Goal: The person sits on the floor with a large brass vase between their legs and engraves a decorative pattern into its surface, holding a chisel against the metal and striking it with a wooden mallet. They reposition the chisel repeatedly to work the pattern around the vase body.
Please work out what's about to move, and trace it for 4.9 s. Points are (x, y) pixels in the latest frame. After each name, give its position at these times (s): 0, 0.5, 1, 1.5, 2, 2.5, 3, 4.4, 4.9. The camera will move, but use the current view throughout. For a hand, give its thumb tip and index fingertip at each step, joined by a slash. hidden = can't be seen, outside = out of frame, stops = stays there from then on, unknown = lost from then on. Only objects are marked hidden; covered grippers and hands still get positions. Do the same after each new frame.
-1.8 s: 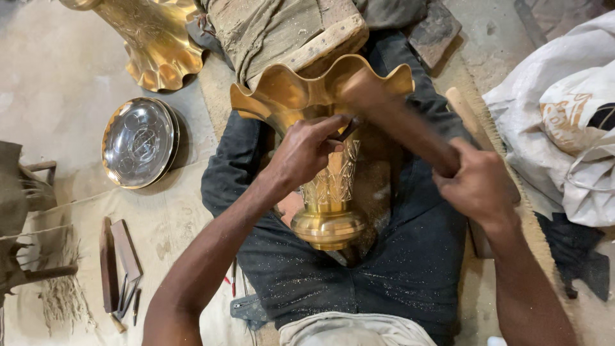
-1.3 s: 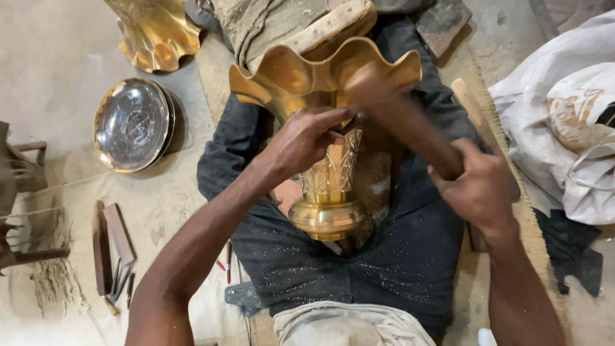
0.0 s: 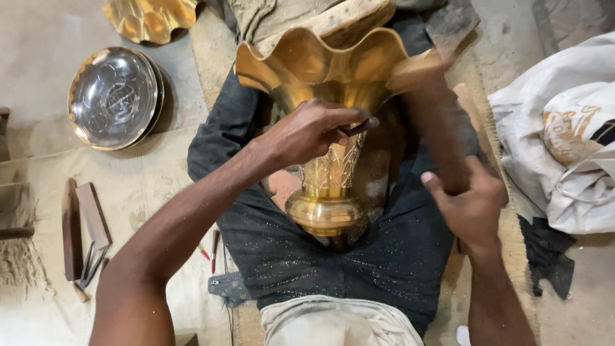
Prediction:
long wooden mallet: (440, 135) (433, 145) (433, 160) (436, 169) (445, 171) (450, 174) (463, 182) (542, 125) (484, 35)
small steel engraving chisel: (356, 129) (359, 135) (362, 139) (365, 144) (368, 150) (368, 155) (367, 157) (211, 143) (278, 163)
left hand: (342, 135)/(370, 122) (344, 136)/(372, 130) (351, 147)/(377, 132) (348, 149)/(380, 137) (350, 151)/(384, 147) (350, 152)/(382, 152) (352, 151)/(387, 154) (229, 137)/(217, 126) (292, 169)/(273, 149)
right hand: (422, 175)/(440, 172) (416, 185)/(435, 183) (412, 197)/(432, 197) (414, 204)/(433, 204) (414, 208)/(433, 207) (417, 209)/(437, 206) (423, 212)/(447, 207) (454, 165)/(470, 163) (421, 66)/(443, 32)

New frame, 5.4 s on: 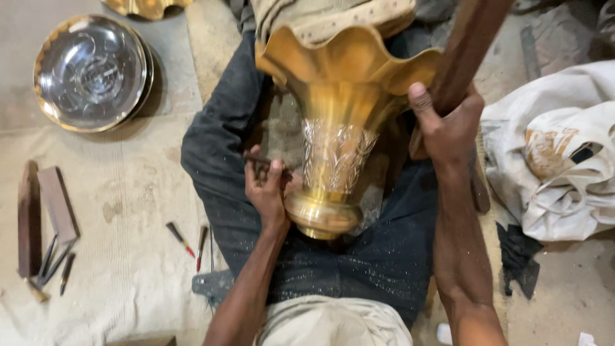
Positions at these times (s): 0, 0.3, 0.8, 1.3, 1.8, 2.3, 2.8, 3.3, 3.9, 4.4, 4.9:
long wooden mallet: (459, 65) (444, 65) (458, 82) (391, 111) (350, 73) (357, 77) (379, 84) (395, 99) (386, 91) stops
small steel engraving chisel: (264, 162) (279, 173) (280, 132) (329, 123) (331, 113) (332, 111) (336, 112) (341, 118) (343, 119) (346, 122) (349, 128)
left hand: (277, 154)/(256, 139) (285, 164)/(272, 152) (299, 141)/(283, 123) (348, 118)/(339, 108) (346, 116)/(332, 96) (349, 115)/(335, 99) (353, 120)/(342, 111) (353, 124)/(346, 110) (353, 130)/(348, 118) (354, 133)/(351, 115) (357, 142)/(349, 121)
right hand: (414, 81)/(427, 86) (393, 87)/(411, 92) (412, 124)/(450, 95) (439, 131)/(450, 111) (436, 101)/(444, 82) (442, 100)/(444, 79) (446, 108)/(447, 81) (447, 115)/(451, 80) (443, 117)/(450, 90) (445, 119)/(452, 95) (451, 131)/(455, 113)

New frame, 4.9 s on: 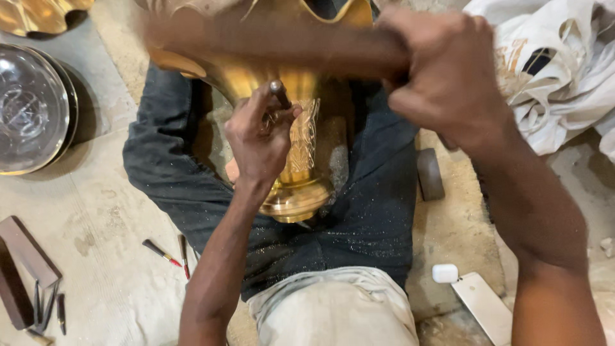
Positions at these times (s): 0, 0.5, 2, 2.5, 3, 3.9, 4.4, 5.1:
long wooden mallet: (306, 46) (312, 45) (380, 37) (341, 73) (347, 74) (431, 83) (419, 78) (407, 3)
small steel engraving chisel: (283, 96) (282, 98) (281, 102) (284, 106) (285, 104) (227, 90) (278, 73) (277, 66)
left hand: (297, 109)/(279, 89) (298, 108)/(280, 88) (296, 110)/(280, 93) (298, 110)/(281, 90) (300, 114)/(284, 103) (247, 98)/(224, 73) (284, 84)/(277, 51) (280, 78)/(271, 52)
right hand: (382, 72)/(382, 50) (380, 61)/(382, 44) (383, 84)/(390, 63) (398, 79)/(401, 63) (413, 76)/(417, 70) (396, 142)/(425, 108) (405, 150)/(439, 75) (401, 54)/outside

